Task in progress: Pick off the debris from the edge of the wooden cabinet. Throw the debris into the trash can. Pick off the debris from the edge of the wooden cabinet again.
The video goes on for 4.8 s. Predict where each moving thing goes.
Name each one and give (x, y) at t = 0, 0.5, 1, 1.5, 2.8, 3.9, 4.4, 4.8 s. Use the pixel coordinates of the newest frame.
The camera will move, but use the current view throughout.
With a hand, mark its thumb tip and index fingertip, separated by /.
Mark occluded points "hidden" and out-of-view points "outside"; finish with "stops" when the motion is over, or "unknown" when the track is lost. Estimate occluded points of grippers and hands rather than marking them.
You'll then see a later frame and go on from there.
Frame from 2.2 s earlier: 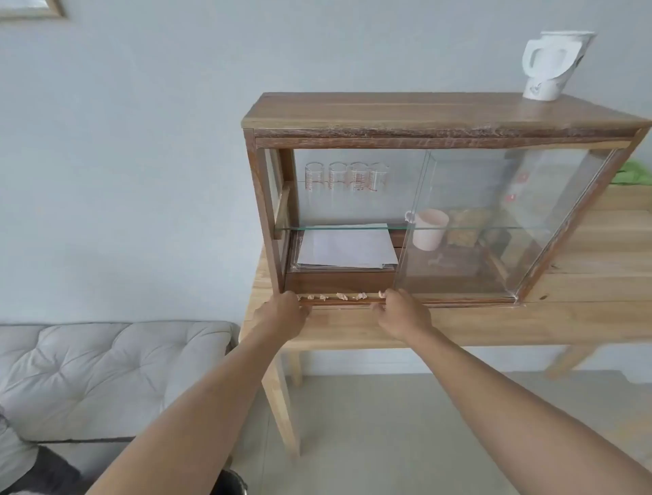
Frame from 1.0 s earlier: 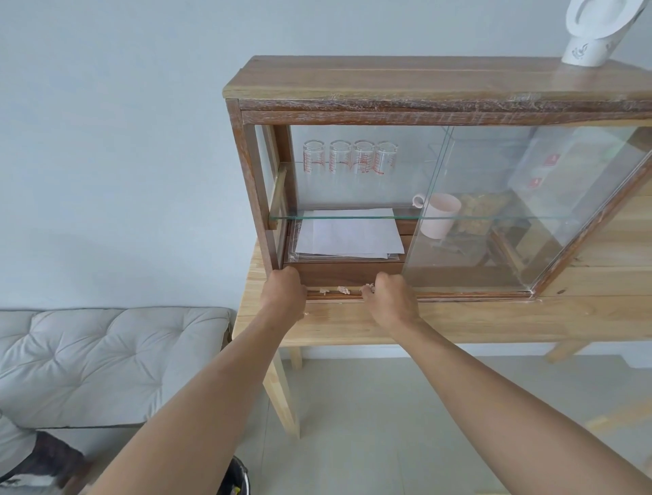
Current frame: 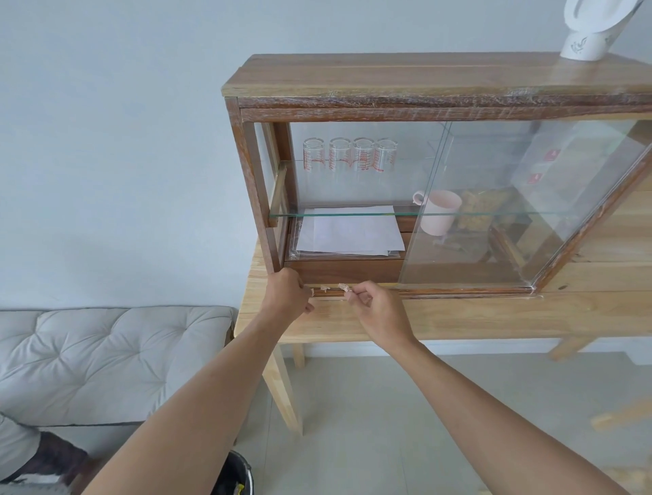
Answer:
small bunch of pale debris crumbs: hidden (302, 310) hidden hidden outside hidden hidden hidden
small bunch of pale debris crumbs: (348, 293) (350, 302) (351, 303) (322, 321) outside hidden hidden hidden
left hand: (298, 290)/(299, 296) (290, 309)/(297, 316) (309, 304)/(307, 308) (283, 320)/(286, 326) outside (131, 431)/(114, 401) (274, 327)/(261, 300) (327, 304)/(315, 284)
right hand: (347, 292)/(348, 298) (350, 305)/(349, 307) (351, 304)/(351, 309) (322, 322)/(323, 326) outside/(217, 481) (204, 391)/(211, 360) (345, 315)/(350, 296) (354, 300)/(356, 289)

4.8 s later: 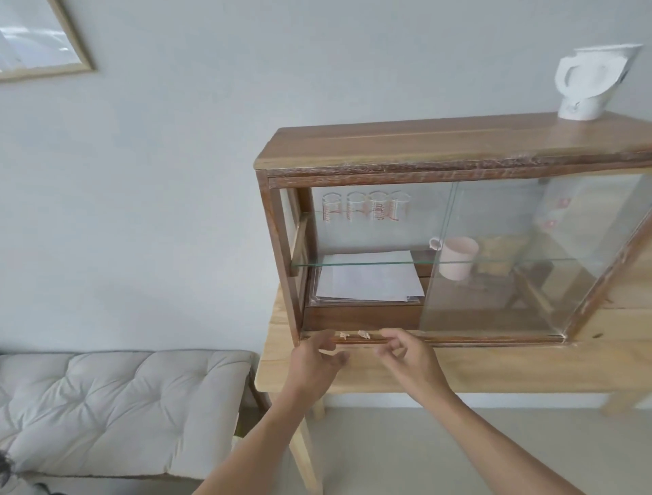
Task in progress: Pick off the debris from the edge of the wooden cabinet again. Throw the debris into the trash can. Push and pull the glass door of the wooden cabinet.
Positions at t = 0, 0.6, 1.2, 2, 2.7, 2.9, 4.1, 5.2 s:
small pale debris scrap: (343, 336) (345, 337) (252, 394) outside hidden hidden hidden hidden
larger pale debris scrap: (365, 335) (361, 336) (283, 375) outside hidden hidden hidden hidden
sliding glass cabinet door: (520, 259) (520, 259) (520, 259) hidden hidden hidden (523, 261) (453, 261)
left hand: (347, 352)/(335, 331) (344, 339)/(345, 339) (252, 396)/(249, 397) outside outside (176, 473)/(173, 456) (313, 326)/(287, 284) (314, 328)/(288, 289)
right hand: (374, 348)/(375, 336) (365, 339)/(362, 340) (283, 378)/(286, 384) outside outside/(206, 490) (202, 450)/(203, 436) (436, 317)/(473, 263) (416, 333)/(408, 284)

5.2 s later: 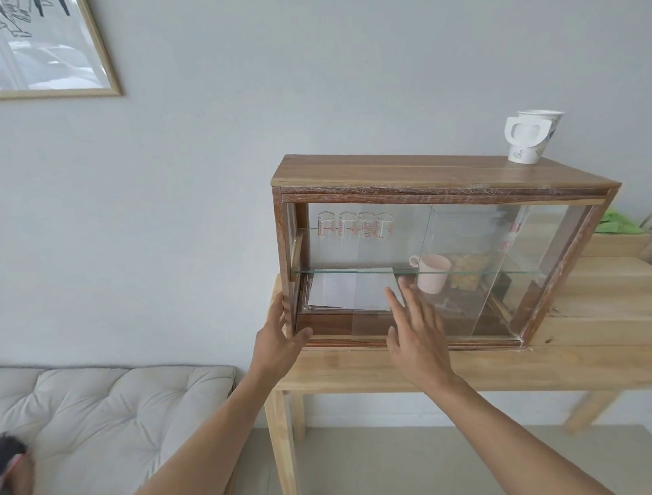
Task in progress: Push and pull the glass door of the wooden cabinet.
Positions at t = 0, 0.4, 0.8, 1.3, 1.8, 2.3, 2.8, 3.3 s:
sliding glass cabinet door: (429, 272) (428, 272) (425, 271) (421, 272) (427, 273) (418, 272) (370, 271) (361, 271)
right hand: (398, 333)/(392, 290) (396, 323)/(408, 268) (390, 318)/(404, 267) (376, 314)/(394, 268) (447, 323)/(462, 277) (447, 330)/(455, 281) (420, 332)/(419, 286) (425, 332)/(406, 290)

